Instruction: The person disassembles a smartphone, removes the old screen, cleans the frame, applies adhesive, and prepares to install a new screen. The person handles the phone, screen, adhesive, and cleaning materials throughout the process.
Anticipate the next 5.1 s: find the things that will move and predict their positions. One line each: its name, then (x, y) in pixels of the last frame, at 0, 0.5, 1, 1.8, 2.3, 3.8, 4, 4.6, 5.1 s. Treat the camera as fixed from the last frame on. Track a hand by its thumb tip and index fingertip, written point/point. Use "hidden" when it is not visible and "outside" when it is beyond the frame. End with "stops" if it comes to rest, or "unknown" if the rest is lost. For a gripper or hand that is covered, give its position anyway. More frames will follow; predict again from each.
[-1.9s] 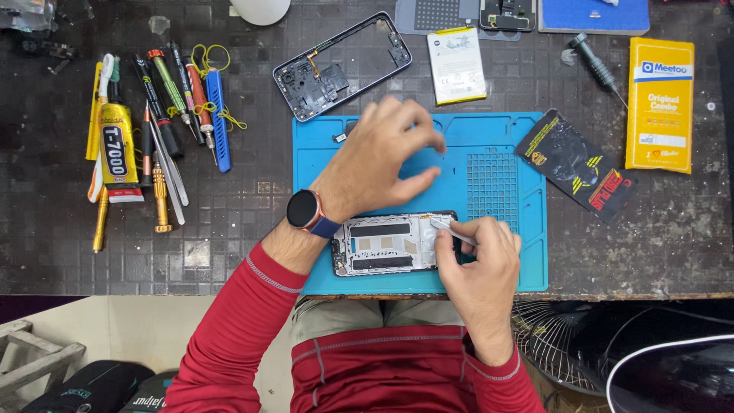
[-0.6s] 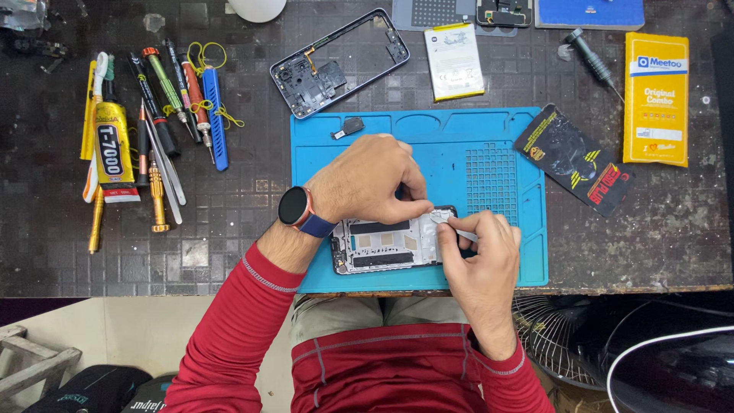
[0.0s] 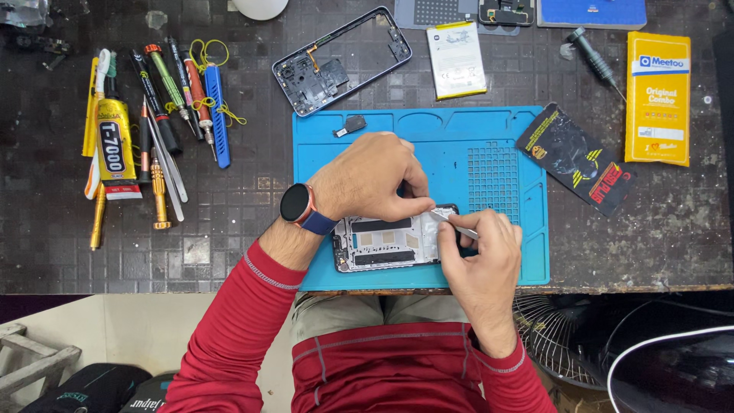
right hand: (443, 226)/(453, 226) (442, 225)/(455, 227) (439, 226)/(450, 226) (432, 229)/(443, 229) stops

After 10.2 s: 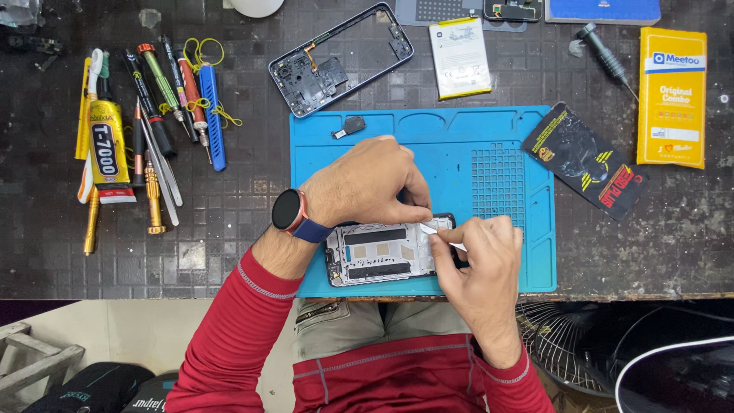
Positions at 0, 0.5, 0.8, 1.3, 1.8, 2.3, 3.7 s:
thin metal blade tool: (447, 240) (453, 239) (454, 238) (452, 240) (449, 239) (455, 243) (482, 237)
left hand: (425, 217)/(421, 209) (420, 215)/(419, 210) (409, 221)/(418, 212) (411, 223)/(418, 214) (411, 222)/(418, 215) (415, 235)/(413, 218) (390, 278)/(392, 229)
right hand: (433, 238)/(447, 244) (437, 238)/(450, 240) (437, 235)/(451, 239) (435, 236)/(448, 237) (435, 239)/(445, 243) (440, 239)/(451, 239) (475, 233)/(481, 230)

